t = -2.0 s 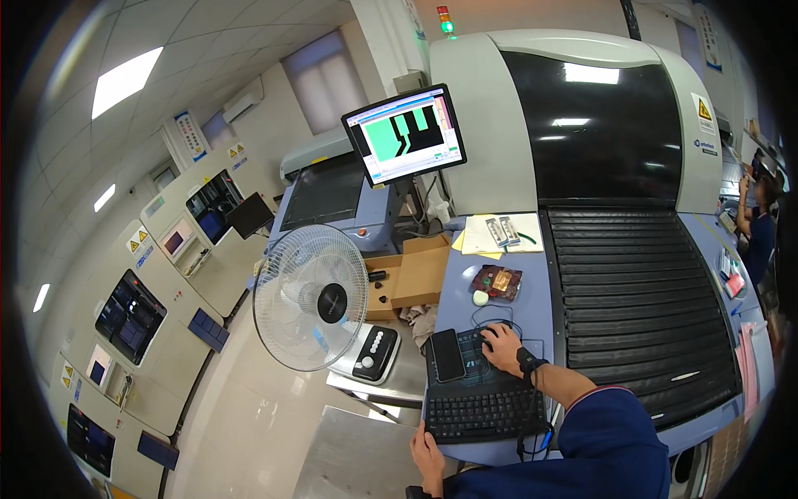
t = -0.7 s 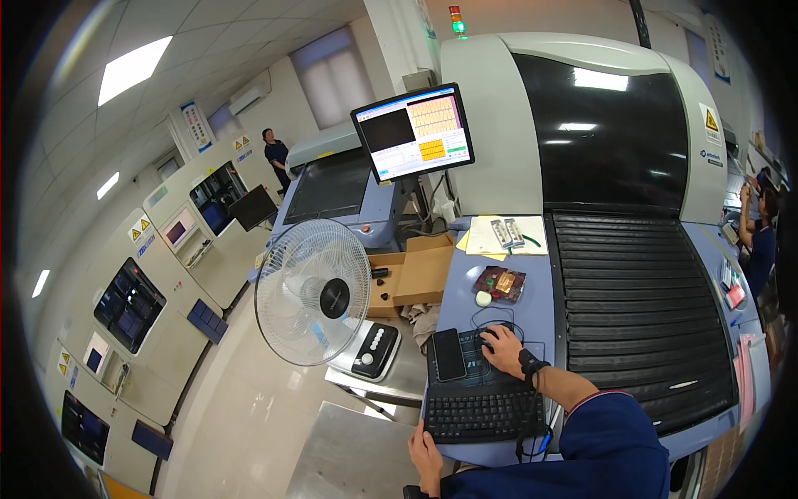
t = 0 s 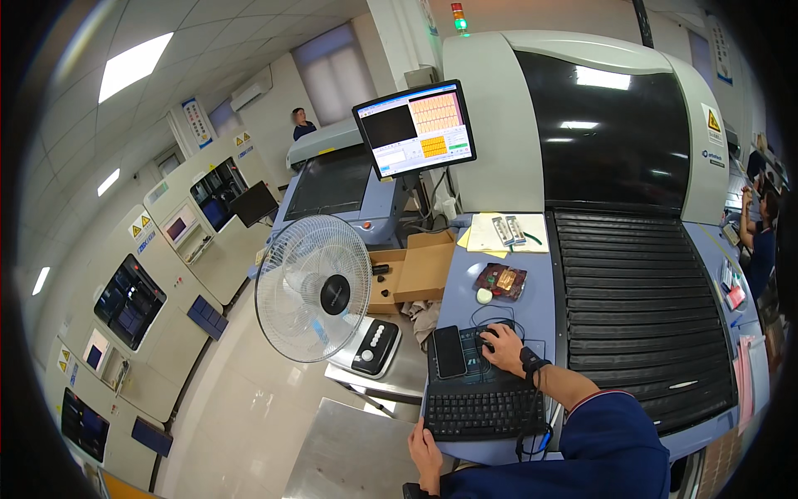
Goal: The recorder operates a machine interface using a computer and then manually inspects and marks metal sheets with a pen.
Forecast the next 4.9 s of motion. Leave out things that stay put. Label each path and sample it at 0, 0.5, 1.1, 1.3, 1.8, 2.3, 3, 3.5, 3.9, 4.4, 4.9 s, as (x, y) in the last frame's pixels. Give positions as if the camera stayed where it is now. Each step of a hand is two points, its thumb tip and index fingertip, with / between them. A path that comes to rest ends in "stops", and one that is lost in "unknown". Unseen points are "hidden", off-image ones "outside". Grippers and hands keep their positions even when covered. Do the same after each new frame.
left hand: (426, 432)/(422, 420) (425, 431)/(421, 420) (399, 444)/(395, 434) (338, 492)/(336, 488) outside outside (386, 434)/(380, 426) (422, 417)/(417, 405) (429, 417)/(421, 406) stops
right hand: (485, 347)/(483, 335) (485, 344)/(484, 332) (482, 345)/(481, 330) (483, 345)/(485, 328) (484, 434)/(483, 422) (539, 498)/(539, 492) (634, 438)/(641, 429) (646, 435)/(663, 444) stops

